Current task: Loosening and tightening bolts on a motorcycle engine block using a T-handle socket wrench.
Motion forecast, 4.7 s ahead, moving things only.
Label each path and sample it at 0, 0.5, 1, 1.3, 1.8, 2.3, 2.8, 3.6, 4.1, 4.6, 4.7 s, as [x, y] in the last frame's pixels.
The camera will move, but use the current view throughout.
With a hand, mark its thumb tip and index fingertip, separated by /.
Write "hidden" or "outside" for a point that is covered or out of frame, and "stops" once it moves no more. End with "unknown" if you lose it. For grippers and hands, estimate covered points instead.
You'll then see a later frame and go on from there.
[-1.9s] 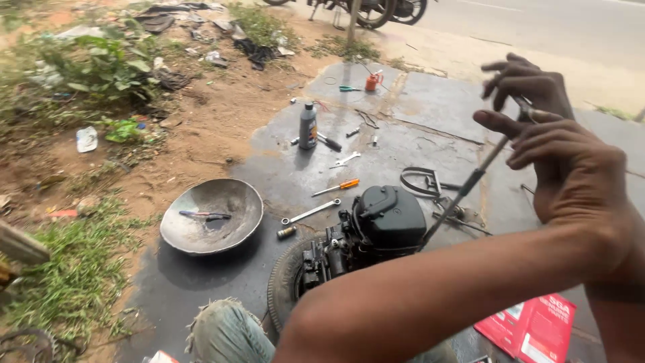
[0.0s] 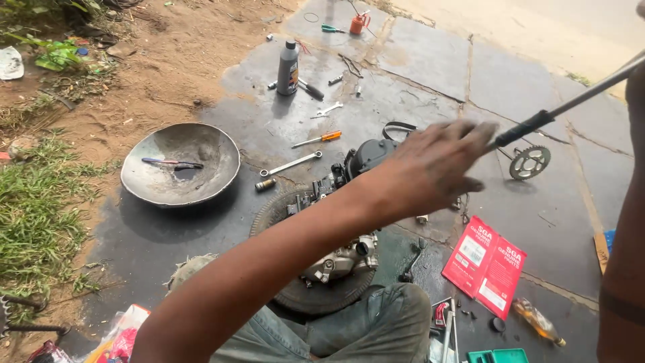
T-handle socket wrench: [560, 110] [452, 129] [434, 122] [431, 123] [419, 133] [408, 142] [397, 151] [421, 124] [423, 132] [437, 133] [449, 135]
left hand: [481, 188]/[490, 125] [381, 187]/[390, 170] [380, 191]/[387, 173] [393, 149]/[375, 116] [457, 109]/[426, 61] [437, 36]/[441, 53] [447, 55]/[423, 58] [463, 49]/[457, 44] [465, 57]/[450, 47] [485, 54]/[459, 57] [492, 39]/[469, 43]
right hand: [601, 30]/[618, 58] [516, 47]/[528, 87] [472, 32]/[491, 65] [448, 35]/[480, 73] [455, 51]/[472, 50] [467, 45]/[482, 63] [445, 49]/[456, 43] [459, 54]/[474, 50] [470, 68]/[478, 69] [480, 81]/[511, 88] [472, 86]/[512, 87]

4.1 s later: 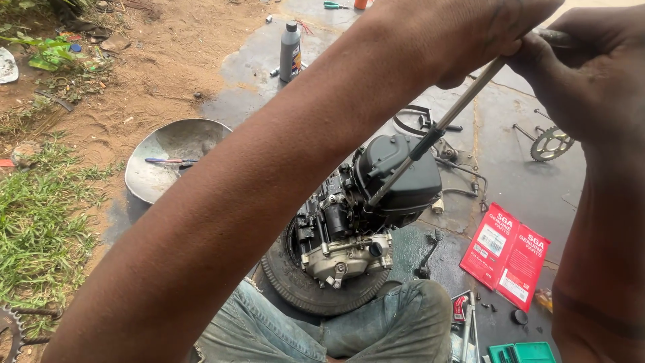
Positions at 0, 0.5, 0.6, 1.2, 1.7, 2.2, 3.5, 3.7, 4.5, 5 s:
T-handle socket wrench: [446, 119] [463, 120] [476, 123] [456, 57] [444, 54] outside [436, 39] [426, 46] [434, 35] [437, 33]
left hand: [499, 32]/[483, 20] [523, 28]/[492, 32] [534, 9]/[505, 15] [395, 122]/[399, 119] [393, 125]/[394, 121] outside unknown
right hand: [508, 45]/[516, 46] [521, 61]/[556, 68] [509, 66]/[557, 67] outside [454, 0]/outside outside outside outside outside outside

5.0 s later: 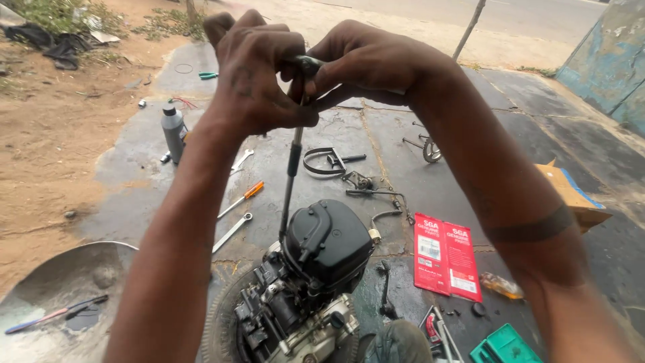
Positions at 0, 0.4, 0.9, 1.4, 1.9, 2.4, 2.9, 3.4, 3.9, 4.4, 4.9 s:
T-handle socket wrench: [298, 137] [304, 140] [302, 141] [302, 129] [285, 147] [313, 69] [308, 105] [305, 138] [309, 124] [336, 121] [336, 122]
left hand: [309, 104]/[287, 82] [300, 206]/[294, 189] [291, 208]/[288, 198] [299, 187]/[283, 163] [302, 118]/[276, 84] [291, 75]/[291, 60] [325, 69]/[324, 58] [306, 107]/[304, 68] [318, 159]/[306, 145] [330, 174]/[317, 178] [330, 170]/[319, 176]
right hand: [314, 89]/[295, 88] [307, 85]/[326, 91] [285, 90]/[312, 93] [265, 70]/[309, 68] [279, 82]/[303, 77] [296, 62]/[323, 72] [312, 71]/[309, 68] [303, 68]/[321, 67] [315, 55]/[329, 57] [343, 72]/[353, 68] [339, 63]/[351, 63]

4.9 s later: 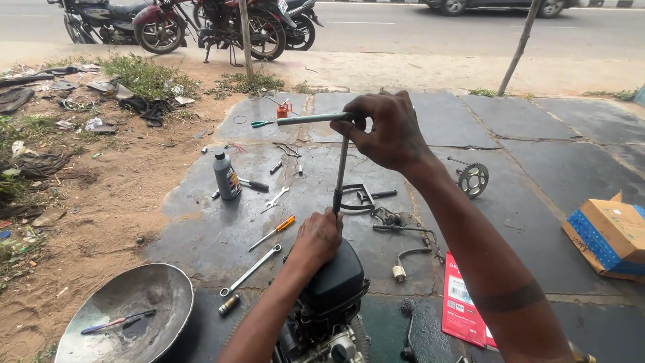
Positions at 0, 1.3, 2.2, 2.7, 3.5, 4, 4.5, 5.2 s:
T-handle socket wrench: [341, 173] [336, 176] [332, 184] [330, 179] [334, 176] [335, 165] [378, 184] [390, 219]
left hand: [341, 215]/[333, 221] [341, 213]/[333, 219] [353, 154]/[329, 105] [329, 131]/[329, 118] [339, 137]/[336, 120] [348, 166]/[326, 121] [355, 255]/[361, 244] [375, 280]/[368, 275]
right hand: [333, 126]/[345, 126] [319, 98]/[338, 125] [328, 113]/[345, 118] [330, 115]/[365, 126] [337, 114]/[356, 119] [336, 119]/[346, 121] [374, 110]/[385, 107] [389, 175]/[398, 163]

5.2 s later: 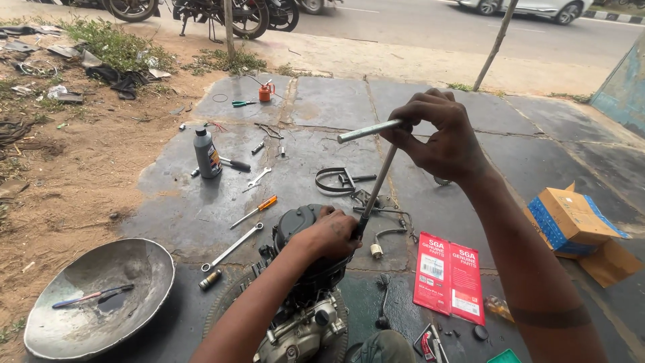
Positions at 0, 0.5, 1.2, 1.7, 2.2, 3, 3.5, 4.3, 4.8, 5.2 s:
T-handle socket wrench: [378, 186] [377, 179] [408, 135] [393, 168] [380, 200] [399, 198] [351, 226] [319, 214] [295, 213] [291, 216]
left hand: [360, 247]/[354, 244] [408, 168]/[397, 99] [388, 133]/[395, 109] [400, 136]/[404, 127] [399, 146]/[405, 127] [297, 298]/[294, 283] [306, 309]/[295, 278] [298, 288]/[292, 274] [293, 286]/[285, 273] [331, 170]/[278, 144]
right hand: [381, 137]/[389, 128] [390, 118]/[398, 123] [401, 121]/[421, 132] [399, 129]/[430, 139] [417, 139]/[429, 137] [442, 158]/[452, 151] [397, 177]/[409, 161] [325, 161]/[335, 147] [276, 145]/[288, 133] [286, 145]/[302, 145]

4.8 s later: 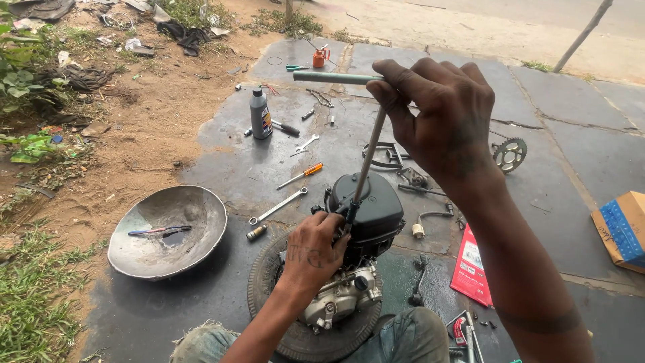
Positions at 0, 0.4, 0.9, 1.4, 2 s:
left hand: [348, 237]/[341, 223] [418, 122]/[367, 88] [390, 111]/[381, 84] [388, 109]/[377, 87] [417, 133]/[410, 68]
right hand: [370, 85]/[382, 75] [382, 86]/[393, 91] [385, 84]/[406, 88] [383, 88]/[410, 89] [406, 106]/[437, 120]

